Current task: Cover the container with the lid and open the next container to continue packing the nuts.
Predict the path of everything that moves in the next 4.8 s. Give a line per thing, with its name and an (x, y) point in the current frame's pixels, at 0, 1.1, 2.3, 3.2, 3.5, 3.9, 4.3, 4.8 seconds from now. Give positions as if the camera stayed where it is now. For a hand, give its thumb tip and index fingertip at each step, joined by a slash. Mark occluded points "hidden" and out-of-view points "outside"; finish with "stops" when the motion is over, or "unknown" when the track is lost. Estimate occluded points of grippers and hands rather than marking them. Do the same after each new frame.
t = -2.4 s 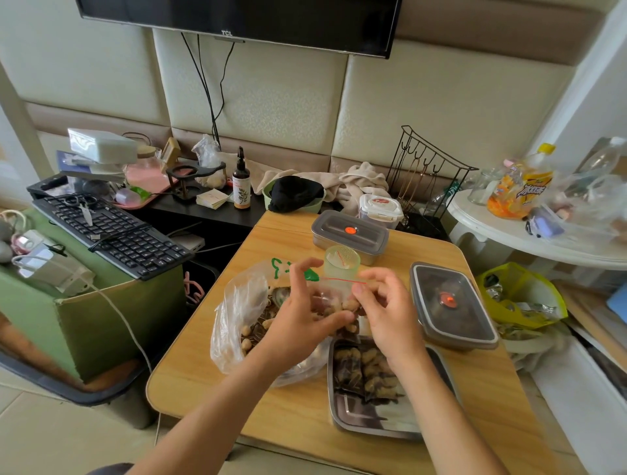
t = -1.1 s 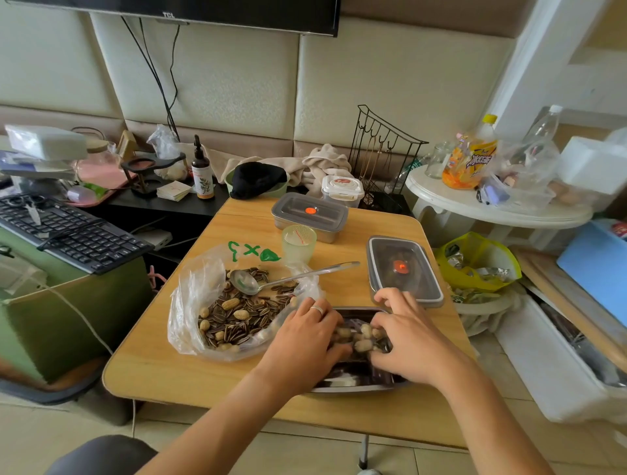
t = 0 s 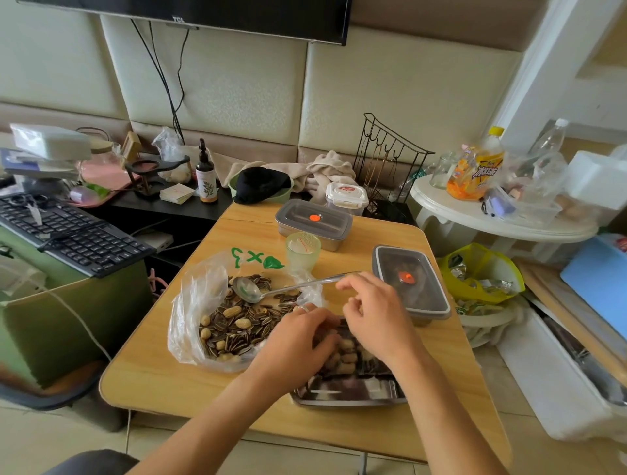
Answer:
small zip bag packed with nuts: (342, 353) (326, 348) stops
small clear zip bag: hidden hidden hidden hidden hidden hidden (289, 244) (275, 251)
left hand: (337, 333)/(341, 320) (259, 281)/(272, 277) (241, 271)/(232, 274) (240, 268)/(233, 270) (240, 268)/(233, 268) (241, 267)/(232, 265) (241, 270)/(232, 264) (263, 257)/(256, 239)
right hand: (350, 297)/(337, 284) (301, 254)/(293, 245) (299, 253)/(285, 242) (300, 261)/(290, 248) (300, 253)/(291, 249) (290, 254)/(287, 250) (297, 237)/(291, 237) (287, 235)/(283, 241)

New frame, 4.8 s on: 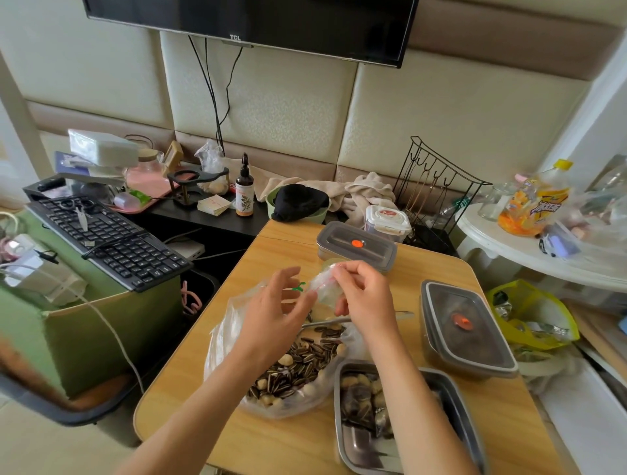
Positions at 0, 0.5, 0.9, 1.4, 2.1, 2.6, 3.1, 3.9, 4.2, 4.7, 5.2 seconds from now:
small clear zip bag: (324, 283) (298, 284) (301, 299) (307, 292) (312, 312) (314, 312) (310, 297) (313, 306) (296, 309) (302, 314) (301, 319)
small clear zip bag: hidden (326, 294) (344, 272) (338, 274) (343, 272) stops
left hand: (315, 290)/(306, 268) (293, 284)/(302, 293) (305, 300)/(306, 303) (302, 296)/(307, 312) (306, 301)/(311, 304) (306, 308)/(307, 312) (321, 308)/(302, 309) (303, 304)/(304, 312) (296, 298)/(300, 302) (299, 299)/(301, 307) (295, 302)/(301, 313)
right hand: (339, 266)/(334, 273) (319, 292)/(323, 284) (359, 262)/(354, 263) (347, 275)/(334, 279) (317, 296)/(320, 306) (315, 295)/(317, 296) (318, 298)/(322, 288) (329, 290)/(329, 287) (299, 303)/(302, 302) (304, 303)/(299, 305) (304, 304)/(302, 307)

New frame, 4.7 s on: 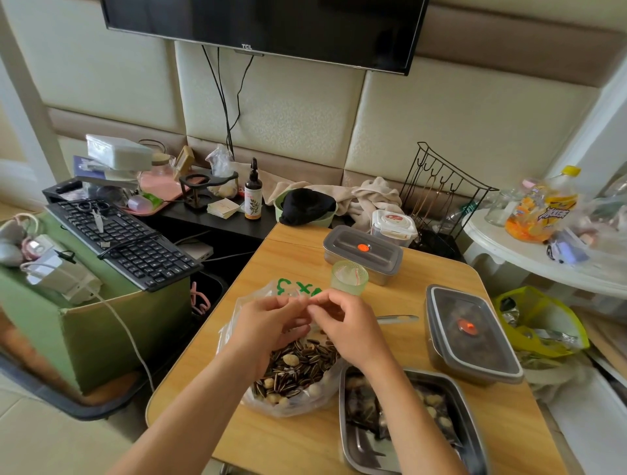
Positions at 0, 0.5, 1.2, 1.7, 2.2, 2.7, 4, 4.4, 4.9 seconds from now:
long metal spoon: (388, 318) (388, 318) (388, 318) (388, 318) (388, 318) (388, 318) (343, 330) (346, 325) (357, 308)
small clear zip bag: (309, 315) (307, 321) (310, 321) (306, 322) (319, 319) (312, 313) (258, 308) (256, 302) (269, 299)
left hand: (306, 301)/(308, 308) (302, 304)/(308, 314) (302, 304)/(307, 321) (299, 307)/(284, 323) (326, 351)/(328, 299) (337, 326)/(313, 300) (274, 311)/(255, 297) (268, 305)/(254, 299) (274, 305)/(267, 323)
right hand: (310, 305)/(306, 307) (310, 306)/(308, 309) (313, 307)/(317, 317) (307, 316)/(312, 315) (322, 312)/(325, 310) (321, 297)/(322, 303) (382, 323)/(380, 324) (383, 312)/(380, 315) (380, 270)/(373, 286)

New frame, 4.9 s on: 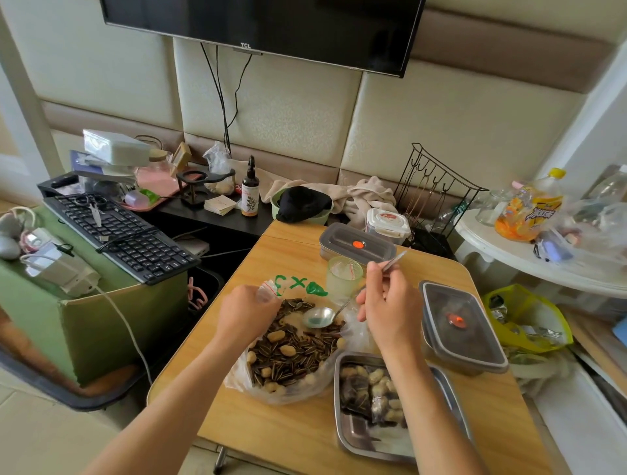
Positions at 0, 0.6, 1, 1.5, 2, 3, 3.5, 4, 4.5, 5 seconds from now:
long metal spoon: (353, 295) (341, 289) (341, 298) (340, 301) (338, 304) (378, 296) (359, 294) (360, 284) (363, 285) (396, 286)
small clear zip bag: (266, 292) (275, 283) (255, 285) (267, 297) (272, 304) (303, 311) (305, 307) (306, 302) (308, 305) (286, 294)
left hand: (272, 298)/(265, 315) (293, 275)/(293, 286) (276, 282)/(272, 296) (287, 296)/(269, 289) (289, 301)/(270, 294) (321, 330)/(297, 304) (326, 313)/(297, 304) (327, 304)/(301, 299) (328, 304)/(303, 302) (304, 284)/(293, 288)
right hand: (374, 263)/(367, 279) (337, 271)/(340, 270) (355, 270)/(347, 283) (366, 275)/(352, 289) (356, 274)/(341, 291) (409, 268)/(388, 282) (378, 273)/(361, 285) (384, 270)/(369, 273) (388, 273)/(371, 277) (426, 262)/(407, 272)

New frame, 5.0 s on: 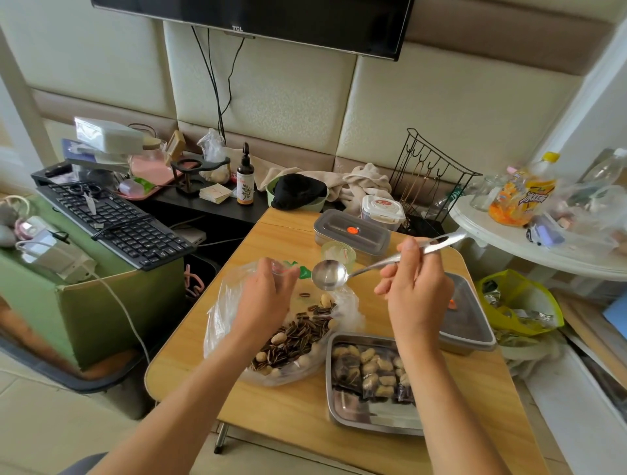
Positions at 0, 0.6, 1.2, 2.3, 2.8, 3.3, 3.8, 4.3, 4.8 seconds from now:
long metal spoon: (382, 262) (340, 277) (332, 289) (309, 304) (304, 297) (337, 294) (369, 275) (338, 263) (335, 266)
small clear zip bag: (279, 277) (237, 266) (241, 275) (224, 281) (221, 274) (242, 272) (292, 301) (293, 287) (292, 290)
left hand: (297, 267)/(286, 272) (250, 254)/(246, 261) (252, 262)/(248, 279) (232, 272)/(240, 290) (231, 267)/(239, 282) (251, 259)/(243, 271) (311, 304)/(289, 290) (314, 291)/(292, 282) (310, 289)/(290, 286)
right hand: (415, 241)/(397, 253) (340, 274)/(335, 271) (345, 260)/(339, 271) (325, 265)/(320, 285) (316, 267)/(310, 285) (374, 269)/(355, 283) (412, 252)/(388, 265) (366, 255)/(349, 256) (366, 258)/(348, 262)

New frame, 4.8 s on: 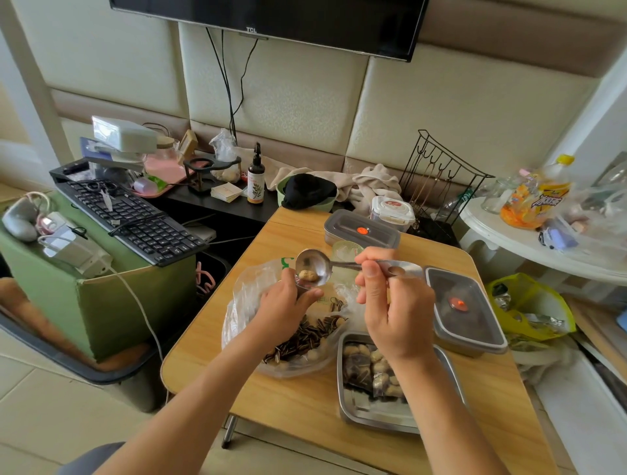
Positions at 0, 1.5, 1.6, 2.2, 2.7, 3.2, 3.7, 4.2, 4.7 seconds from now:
long metal spoon: (350, 265) (337, 307) (342, 303) (357, 279) (311, 296) (339, 297) (384, 269) (342, 264) (342, 268)
small clear zip bag: (304, 289) (266, 273) (269, 275) (264, 269) (265, 270) (262, 272) (288, 285) (296, 289) (296, 291)
left hand: (321, 288)/(301, 285) (287, 264)/(276, 272) (291, 279)/(274, 273) (270, 270)/(275, 266) (273, 269)/(275, 267) (273, 274)/(271, 268) (300, 287)/(291, 283) (317, 288)/(299, 288) (317, 289)/(298, 290)
right hand: (381, 258)/(362, 262) (370, 267)/(356, 288) (376, 262)/(363, 284) (381, 254)/(368, 276) (323, 273)/(316, 276) (369, 268)/(353, 283) (430, 255)/(404, 262) (367, 264)/(354, 259) (369, 263)/(358, 263)

